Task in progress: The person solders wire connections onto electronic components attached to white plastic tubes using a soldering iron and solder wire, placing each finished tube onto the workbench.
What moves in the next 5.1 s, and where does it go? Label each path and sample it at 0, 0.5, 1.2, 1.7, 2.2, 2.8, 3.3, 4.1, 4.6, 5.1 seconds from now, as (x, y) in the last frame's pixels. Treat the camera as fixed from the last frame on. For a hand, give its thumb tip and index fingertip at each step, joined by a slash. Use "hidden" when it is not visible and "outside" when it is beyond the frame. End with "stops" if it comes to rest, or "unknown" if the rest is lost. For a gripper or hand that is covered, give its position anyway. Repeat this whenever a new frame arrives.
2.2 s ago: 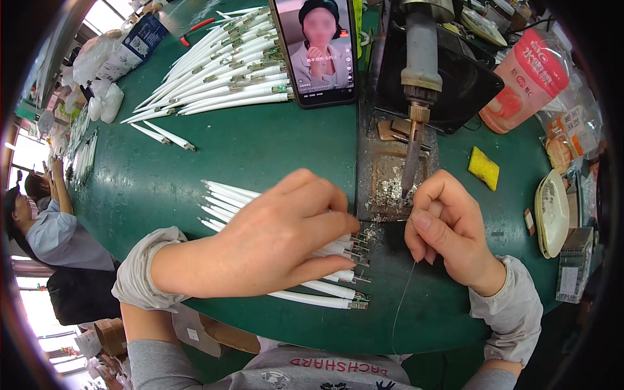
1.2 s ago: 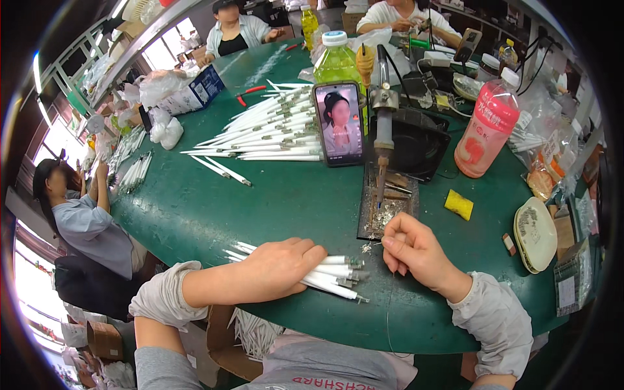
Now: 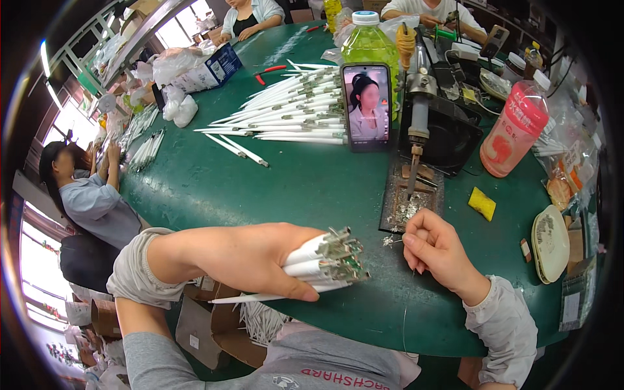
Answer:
bundle of white plastic tubes: (307, 263) (321, 281) (272, 294) (241, 318) hidden hidden hidden hidden hidden hidden
thin solder wire: (408, 297) (409, 296) (417, 290) (437, 306) (481, 301) (481, 301) (481, 301) (481, 301) (453, 287) (399, 301)
yellow sponge: (481, 203) (481, 203) (481, 203) (481, 203) (481, 203) (435, 228) (396, 233) (467, 205) (473, 193) (473, 193)
white tube with circuit board: (225, 145) (225, 145) (225, 145) (225, 145) (225, 145) (225, 145) (225, 145) (220, 141) (277, 160) (327, 234)
white tube with circuit board: (244, 150) (244, 150) (244, 150) (244, 150) (244, 150) (244, 150) (244, 150) (254, 153) (308, 165) (312, 159)
left hand: (318, 303)/(340, 269) (319, 314)/(338, 284) (284, 301)/(297, 277) (247, 329)/(248, 313) (278, 310)/(283, 292) (311, 368)/(324, 369) (326, 344)/(331, 378) (240, 153)/(244, 151) (302, 173)/(304, 166) (371, 260)/(380, 247)
right hand: (405, 236)/(410, 240) (407, 236)/(411, 240) (406, 237)/(411, 239) (421, 259)/(432, 260) (476, 237)/(479, 224) (455, 242)/(456, 229) (423, 242)/(422, 235) (479, 220)/(485, 214) (450, 234)/(456, 229) (396, 265)/(403, 252)

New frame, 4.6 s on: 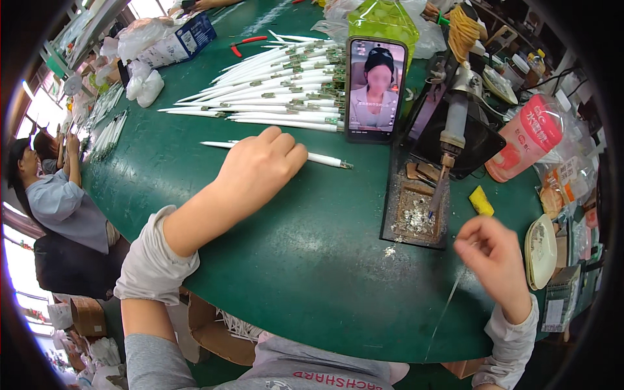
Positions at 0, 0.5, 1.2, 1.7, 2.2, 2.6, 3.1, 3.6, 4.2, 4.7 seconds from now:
thin solder wire: (451, 294) (399, 312) (411, 303) (408, 306) (414, 301) (429, 313) (418, 301) (421, 300) stops
white tube with circuit board: (258, 148) (328, 252) (385, 256) (383, 261) (384, 256) (387, 242) (391, 231) (393, 232) (393, 228) (412, 227)
left hand: (289, 164)/(292, 156) (377, 277)/(389, 264) (396, 269)/(396, 261) (396, 272)/(393, 264) (397, 267)/(396, 261) (401, 252)/(401, 246) (407, 237)/(408, 233) (408, 239)/(411, 234) (412, 237)/(412, 231) (403, 238)/(403, 230)
right hand: (458, 246)/(465, 240) (405, 282)/(412, 267) (420, 264)/(425, 251) (415, 274)/(418, 259) (430, 265)/(435, 246) (433, 263)/(438, 252) (443, 234)/(452, 235) (448, 233)/(453, 232) stops

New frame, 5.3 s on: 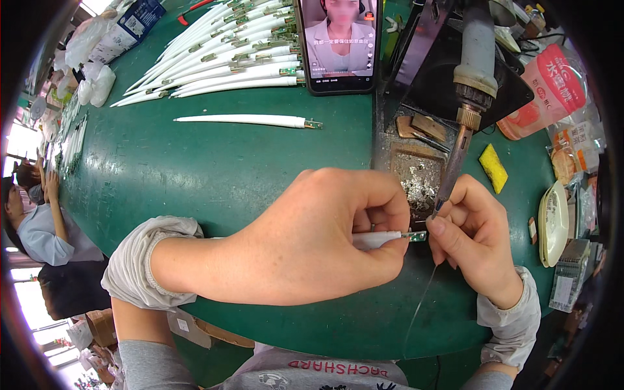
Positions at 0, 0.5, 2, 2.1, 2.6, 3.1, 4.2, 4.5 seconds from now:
thin solder wire: (427, 288) (447, 295) (416, 294) (416, 293) (425, 290) (422, 285) (420, 280) (407, 284)
white tube with circuit board: (372, 239) (323, 266) stops
white tube with circuit board: (250, 119) (250, 119) (368, 255) (367, 254) (405, 229) (378, 224) (409, 212) (413, 210)
left hand: (389, 253)/(388, 241) (320, 160)/(326, 141) (386, 271)/(395, 251) (389, 267)/(394, 254) (397, 240)/(396, 233) (404, 232)/(402, 224) (403, 222)/(399, 217) (404, 218)/(401, 215)
right hand: (434, 219)/(445, 217) (442, 233)/(453, 228) (416, 261)/(423, 246) (419, 260)/(426, 246) (443, 238)/(452, 230) (447, 226)/(458, 222) (451, 219)/(456, 214) (443, 221)/(446, 215)

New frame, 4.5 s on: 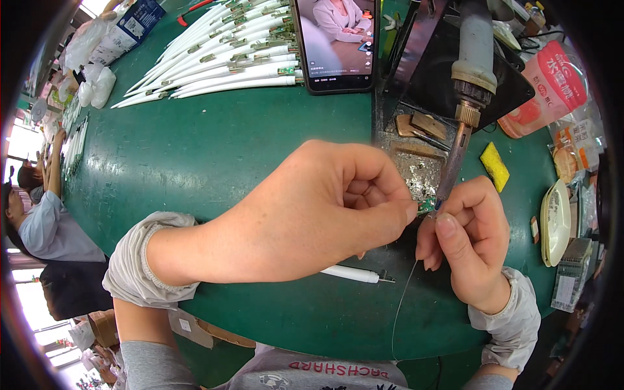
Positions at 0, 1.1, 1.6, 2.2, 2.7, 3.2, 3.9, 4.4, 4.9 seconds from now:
white tube with circuit board: (411, 208) (371, 246) (373, 252) (228, 214) stops
white tube with circuit board: hidden hidden (236, 81) (226, 85) (295, 214) (375, 243) stops
left hand: (403, 216)/(401, 214) (383, 252)/(392, 237) (379, 260)/(387, 245) (271, 89)/(273, 72) (348, 220)/(353, 201) (385, 258)/(384, 240) (385, 262)/(387, 248) (386, 261)/(385, 248) (389, 262)/(387, 254)
right hand: (443, 219)/(446, 214) (443, 221)/(444, 216) (438, 221)/(439, 215) (432, 220)/(435, 218) (413, 243)/(424, 220) (415, 250)/(421, 229) (411, 257)/(420, 238) stops

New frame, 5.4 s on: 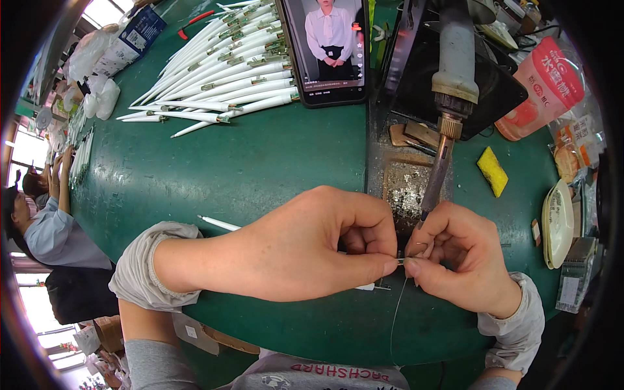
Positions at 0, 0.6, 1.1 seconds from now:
left hand: (382, 271)/(380, 265) (379, 267)/(378, 259) (385, 263)/(387, 253)

